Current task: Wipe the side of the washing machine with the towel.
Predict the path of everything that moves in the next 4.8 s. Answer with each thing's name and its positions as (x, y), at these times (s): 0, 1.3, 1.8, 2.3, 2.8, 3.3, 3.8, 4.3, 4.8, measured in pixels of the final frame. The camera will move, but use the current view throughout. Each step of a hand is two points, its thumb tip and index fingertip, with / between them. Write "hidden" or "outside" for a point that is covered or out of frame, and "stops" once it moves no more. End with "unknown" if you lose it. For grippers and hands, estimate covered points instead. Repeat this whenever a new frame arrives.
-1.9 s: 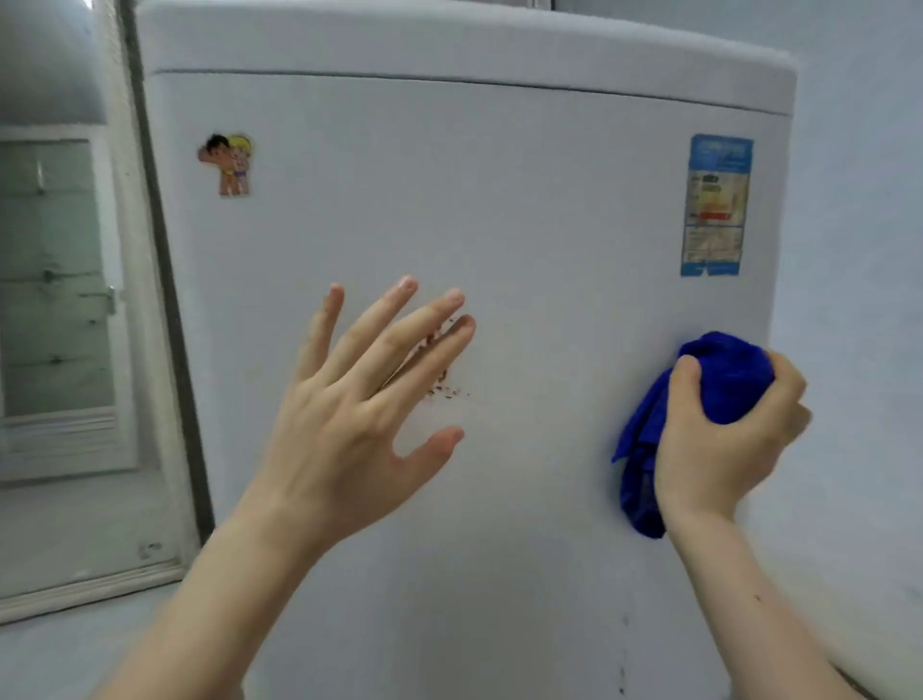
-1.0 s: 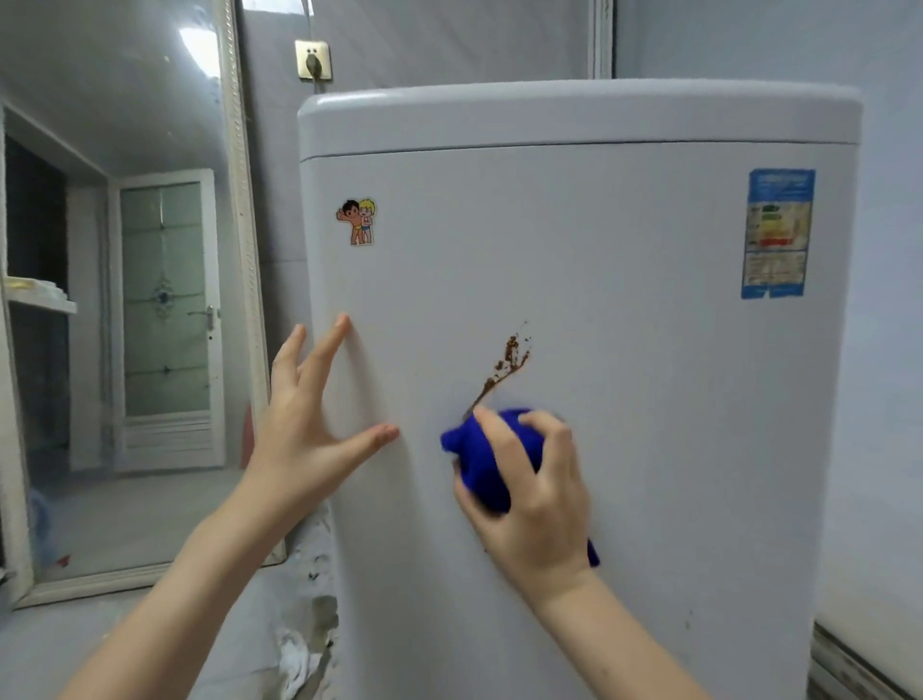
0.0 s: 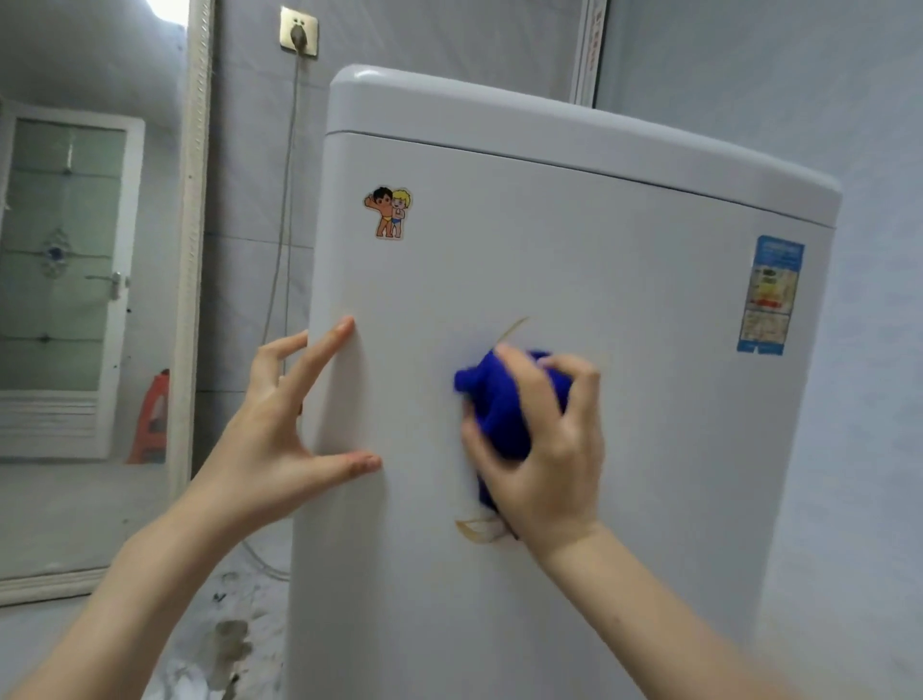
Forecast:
blue towel: (506, 410) (593, 514) (486, 606) (461, 436) (506, 210) (444, 565) (429, 226) (409, 569) (479, 421)
left hand: (374, 472)/(346, 321) (369, 464)/(346, 322) (372, 464)/(343, 320) (358, 455)/(342, 324) (357, 424)/(317, 299) (322, 421)/(307, 311) stops
right hand: (473, 406)/(503, 354) (561, 511)/(574, 448) (455, 614)/(443, 582) (433, 443)/(443, 392) (465, 173)/(489, 101) (448, 533)/(397, 513) (386, 200)/(410, 145) (386, 571)/(375, 507) (456, 374)/(493, 340)

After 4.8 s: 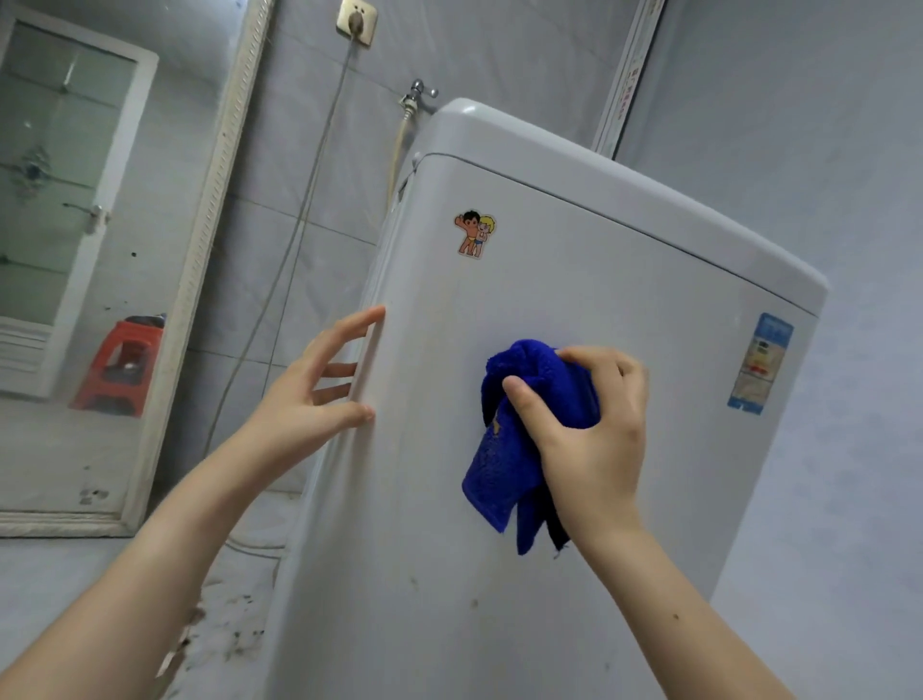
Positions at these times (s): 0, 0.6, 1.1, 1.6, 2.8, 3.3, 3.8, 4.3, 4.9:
blue towel: (525, 430) (515, 387) (534, 366) (470, 282) (437, 413) (462, 468) (429, 607) (444, 680) (472, 693)
left hand: (375, 409)/(384, 306) (379, 404)/(384, 304) (377, 407)/(386, 305) (374, 412)/(381, 317) (360, 439)/(367, 352) (391, 454)/(367, 341) (400, 453)/(376, 331) (425, 439)/(431, 365) (461, 455)/(465, 388)
right hand: (510, 385)/(549, 363) (479, 350)/(532, 331) (498, 338)/(559, 320) (436, 272)/(472, 241) (409, 398)/(435, 371) (436, 459)/(457, 428) (411, 605)/(408, 594) (435, 662)/(428, 674) outside

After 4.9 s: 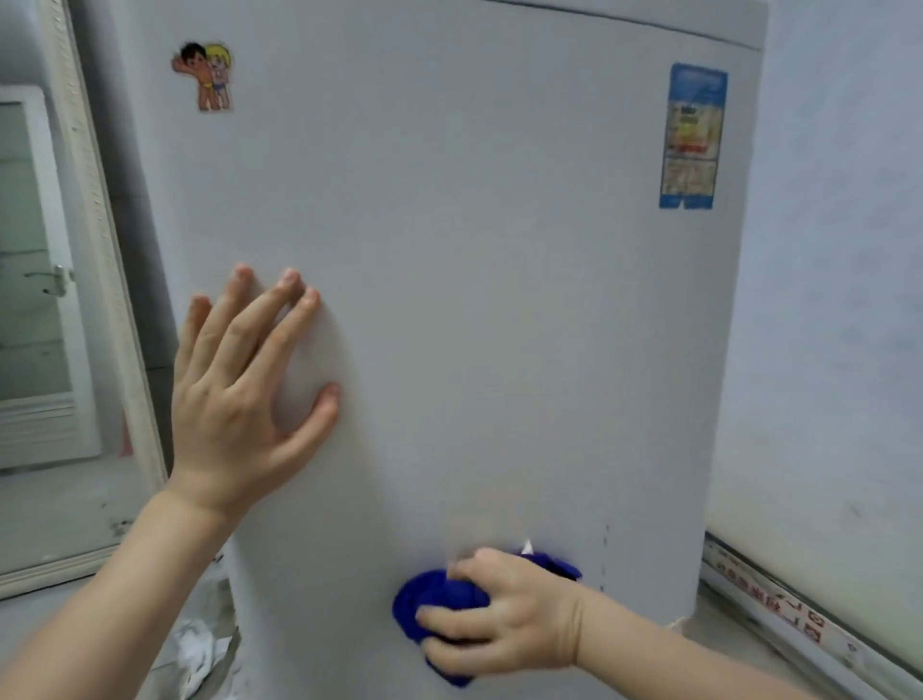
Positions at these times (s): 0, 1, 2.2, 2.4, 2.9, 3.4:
blue towel: (450, 609) (563, 368) (680, 384) (701, 444) (657, 407) (588, 468)
left hand: (328, 370)/(303, 291) (373, 399)/(387, 336) (399, 417)/(384, 326) (399, 416)/(386, 325) (444, 408)/(441, 331) (439, 441)/(447, 375)
right hand: (428, 652)/(422, 625) (519, 357)/(570, 316) (651, 354)/(707, 344) (685, 401)/(738, 408) (637, 373)/(690, 366) (565, 443)/(615, 437)

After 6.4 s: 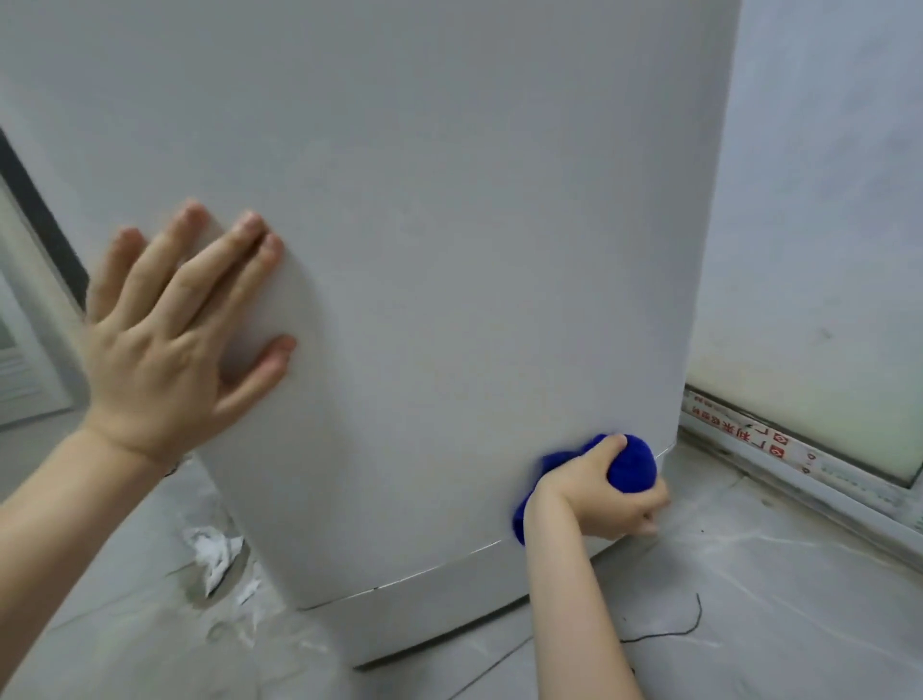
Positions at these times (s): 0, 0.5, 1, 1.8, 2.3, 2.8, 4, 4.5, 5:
blue towel: hidden hidden (490, 118) (279, 227) (163, 103) (279, 437) (262, 505) (238, 536) (326, 490)

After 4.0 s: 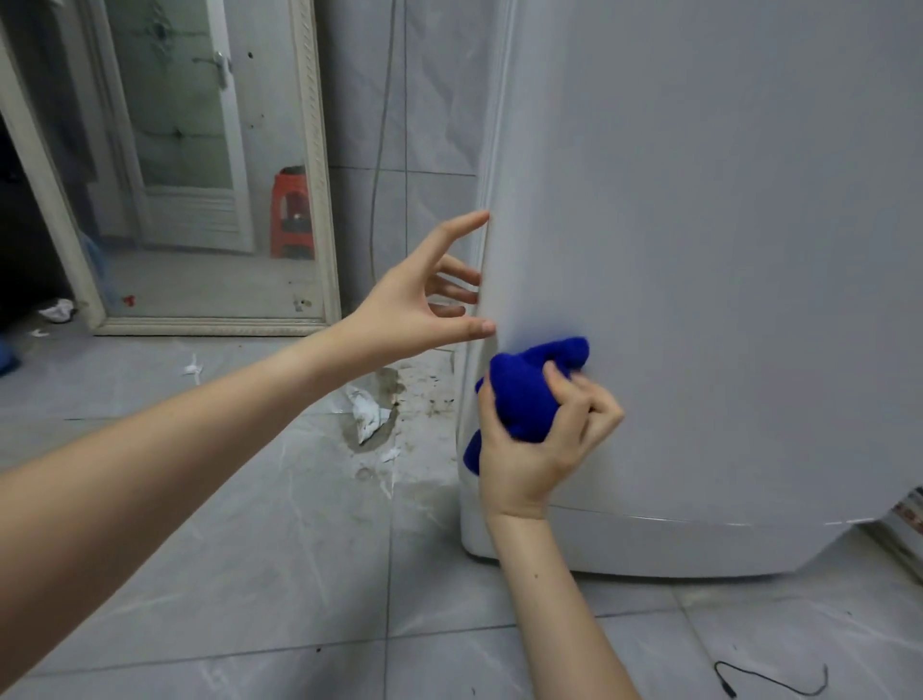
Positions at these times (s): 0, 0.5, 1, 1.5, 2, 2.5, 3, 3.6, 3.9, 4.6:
blue towel: (522, 395) (487, 411) (586, 407) (631, 448) (683, 434) (801, 168) (642, 335) (568, 568) (611, 629) hidden
left hand: (498, 328)/(489, 215) (505, 336)/(496, 210) (535, 328)/(533, 210) (586, 230)/(582, 104) (614, 209)/(624, 94) (616, 101)/outside (549, 249)/(577, 175) (501, 486)/(526, 441) (478, 571)/(487, 516) unknown
right hand: (481, 384)/(544, 369) (450, 405)/(505, 382) (543, 383)/(608, 368) (583, 414)/(659, 403) (639, 405)/(712, 396) (736, 137)/(852, 109) (596, 323)/(677, 291) (527, 559)/(578, 528) (556, 613)/(617, 569) unknown

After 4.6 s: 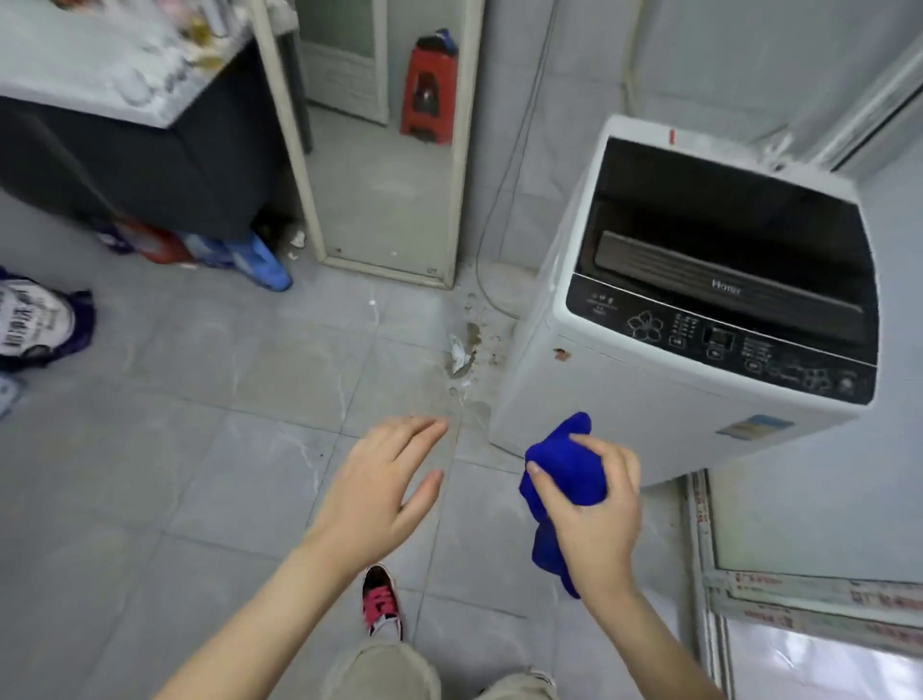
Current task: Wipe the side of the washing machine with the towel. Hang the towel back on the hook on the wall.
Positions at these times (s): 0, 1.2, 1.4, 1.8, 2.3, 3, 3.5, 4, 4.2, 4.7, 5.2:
blue towel: (564, 481) outside outside outside outside outside outside hidden hidden hidden hidden
left hand: (437, 469)/(443, 428) outside outside outside outside outside unknown
right hand: (524, 473)/(564, 440) outside outside outside outside outside outside unknown

